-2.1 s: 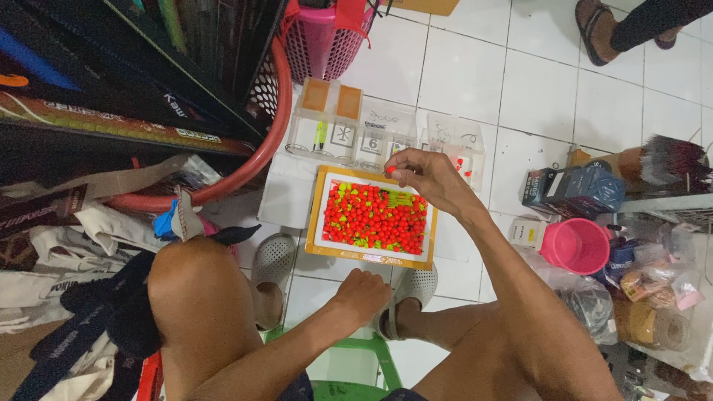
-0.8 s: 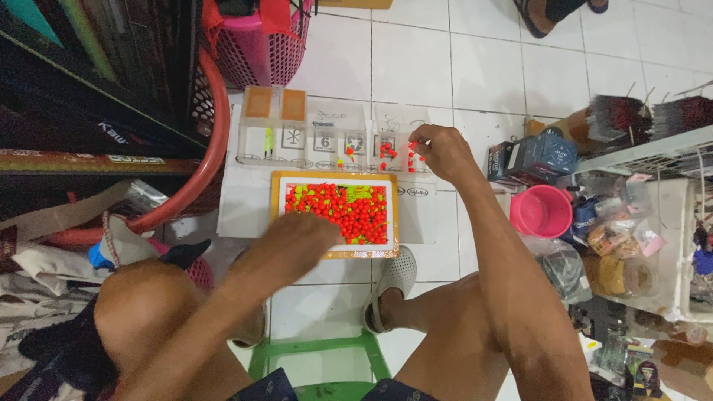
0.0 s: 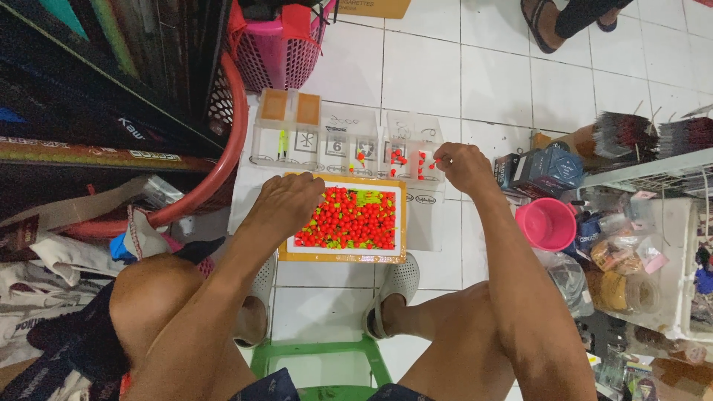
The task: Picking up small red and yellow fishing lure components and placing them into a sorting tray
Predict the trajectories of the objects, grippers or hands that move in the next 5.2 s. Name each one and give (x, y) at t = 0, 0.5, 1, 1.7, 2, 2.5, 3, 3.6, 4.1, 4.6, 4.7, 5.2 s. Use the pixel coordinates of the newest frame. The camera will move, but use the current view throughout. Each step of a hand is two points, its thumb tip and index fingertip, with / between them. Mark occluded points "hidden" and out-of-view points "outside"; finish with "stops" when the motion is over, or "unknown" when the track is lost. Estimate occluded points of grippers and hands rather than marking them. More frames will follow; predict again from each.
red bead float with thin stem: hidden hidden hidden hidden hidden (358, 195) (339, 187) (342, 179) (410, 147) (414, 154) (412, 153) (408, 155)
left hand: (314, 197)/(316, 202) (309, 204)/(307, 211) (306, 198)/(305, 202) (301, 200)/(302, 200) (302, 200)/(303, 201) (309, 196)/(315, 195) (326, 185)/(325, 190) (330, 179)/(330, 185) (326, 172)/(326, 178) stops
right hand: (445, 167)/(439, 160) (443, 167)/(436, 162) (430, 164)/(421, 158) (372, 214)/(360, 205) (373, 212)/(364, 205) (361, 198)/(357, 197) (338, 191)/(334, 187) (342, 185)/(343, 173) (413, 151)/(410, 143) (420, 157)/(414, 150) (419, 157)/(412, 151) (415, 160)/(408, 153)

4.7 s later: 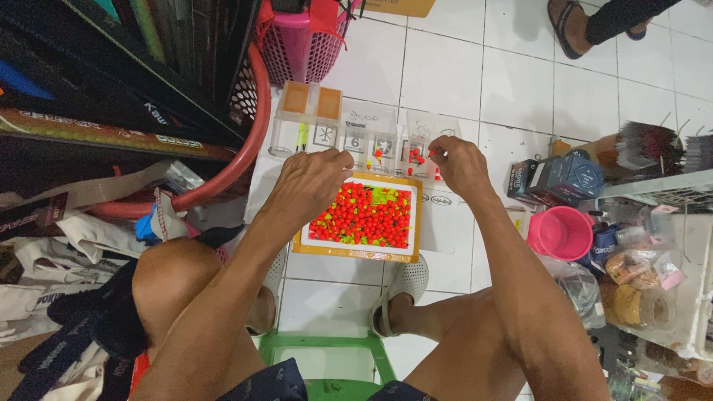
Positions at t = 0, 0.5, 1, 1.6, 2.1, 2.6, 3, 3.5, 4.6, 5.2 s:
right hand: (439, 156)/(432, 150) (434, 160)/(428, 152) (377, 200)/(374, 196) (372, 205)/(368, 199) (374, 204)/(371, 199) (384, 194)/(377, 194) (382, 206)/(377, 200) (388, 201)/(382, 199) (380, 169)/(376, 163) (383, 168)/(379, 165)

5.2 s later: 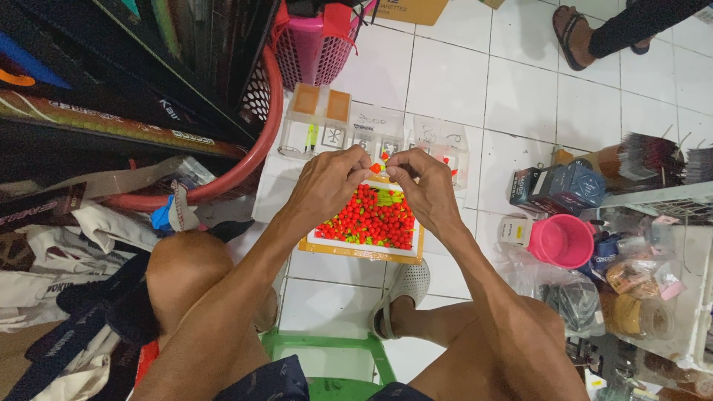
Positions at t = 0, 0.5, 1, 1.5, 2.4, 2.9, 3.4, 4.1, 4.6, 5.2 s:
orange and yellow float: (375, 168) (380, 163) (390, 154) (396, 169) (381, 165) (388, 177) (402, 164) (388, 172) stops
left hand: (365, 172)/(365, 172) (362, 165)/(363, 166) (354, 160)/(355, 163) (353, 160)/(353, 163) (368, 176)/(371, 169) (361, 171)/(360, 172) (353, 171)/(351, 172) stops
right hand: (391, 169)/(388, 165) (394, 164)/(392, 163) (405, 154)/(403, 156) (411, 171)/(406, 166) (391, 162)/(390, 162) (390, 170)/(390, 172) (409, 162)/(407, 160) (405, 157)/(400, 151) (397, 191)/(391, 188) (399, 213)/(392, 201)

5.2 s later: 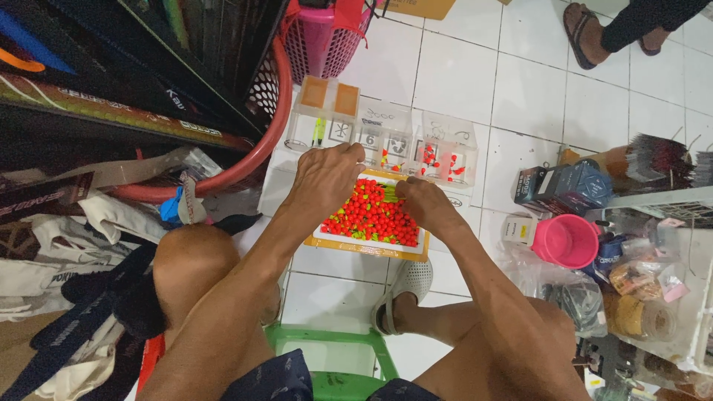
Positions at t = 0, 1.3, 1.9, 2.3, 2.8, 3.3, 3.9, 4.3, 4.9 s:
slim neon yellow float: hidden hidden hidden hidden (355, 162) (318, 121) hidden hidden (322, 132)
left hand: (359, 165)/(358, 167) (373, 183)/(371, 188) (366, 202)/(366, 205) (366, 195)/(360, 202) (349, 168)/(351, 166) (315, 125)/(316, 121) (317, 130)/(315, 132) (364, 133)/(372, 137) (359, 169)/(364, 171)
right hand: (406, 210)/(399, 198) (401, 188)/(397, 183) (385, 200)/(385, 201) (383, 194)/(380, 197) (402, 178)/(397, 176) (430, 169)/(422, 164) (430, 183)/(422, 184) (403, 192)/(398, 189) (398, 197)/(394, 198)

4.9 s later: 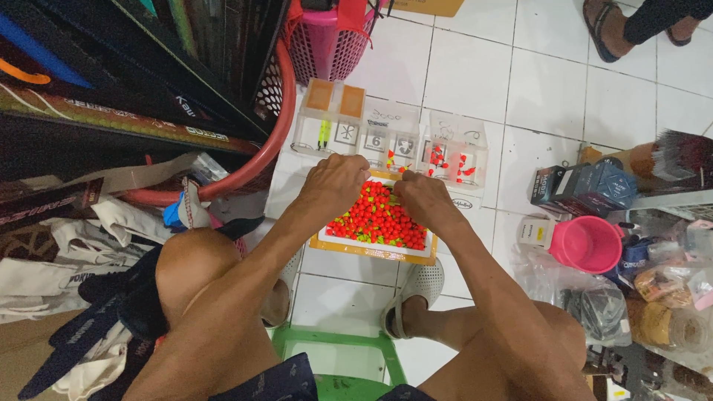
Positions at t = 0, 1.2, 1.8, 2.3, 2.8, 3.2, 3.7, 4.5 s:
slim neon yellow float: hidden (399, 158) (334, 106) hidden hidden hidden (302, 131) (302, 131)
left hand: (360, 171)/(366, 172) (391, 173)/(396, 167) (333, 117)/(341, 95) (317, 125)/(321, 111) (319, 128)/(318, 114) (379, 140)/(389, 137) (366, 207)/(365, 211) (349, 202)/(352, 205)
right hand: (403, 198)/(399, 199) (428, 167)/(422, 154) (437, 169)/(428, 157) (438, 165)/(429, 157) (435, 170)/(426, 162) (428, 194)/(418, 193) (401, 217)/(391, 206) (401, 210)/(391, 205)

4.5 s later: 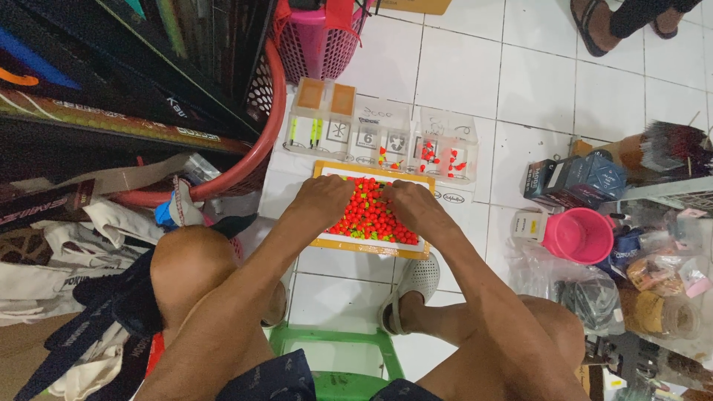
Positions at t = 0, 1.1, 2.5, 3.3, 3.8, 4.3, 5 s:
red bead float with thin stem: hidden (386, 175) (459, 165) stops
left hand: (342, 199)/(345, 203) (377, 180)/(381, 172) (374, 167)/(377, 165) (372, 168)/(378, 166) (371, 166)/(376, 164) (366, 168)/(372, 169) (356, 174)/(367, 174)
right hand: (394, 205)/(384, 201) (385, 181)/(387, 173) (476, 161)/(467, 154) (401, 187)/(394, 178) (391, 190)/(388, 183) (393, 188)/(389, 182) (395, 174)/(386, 167)

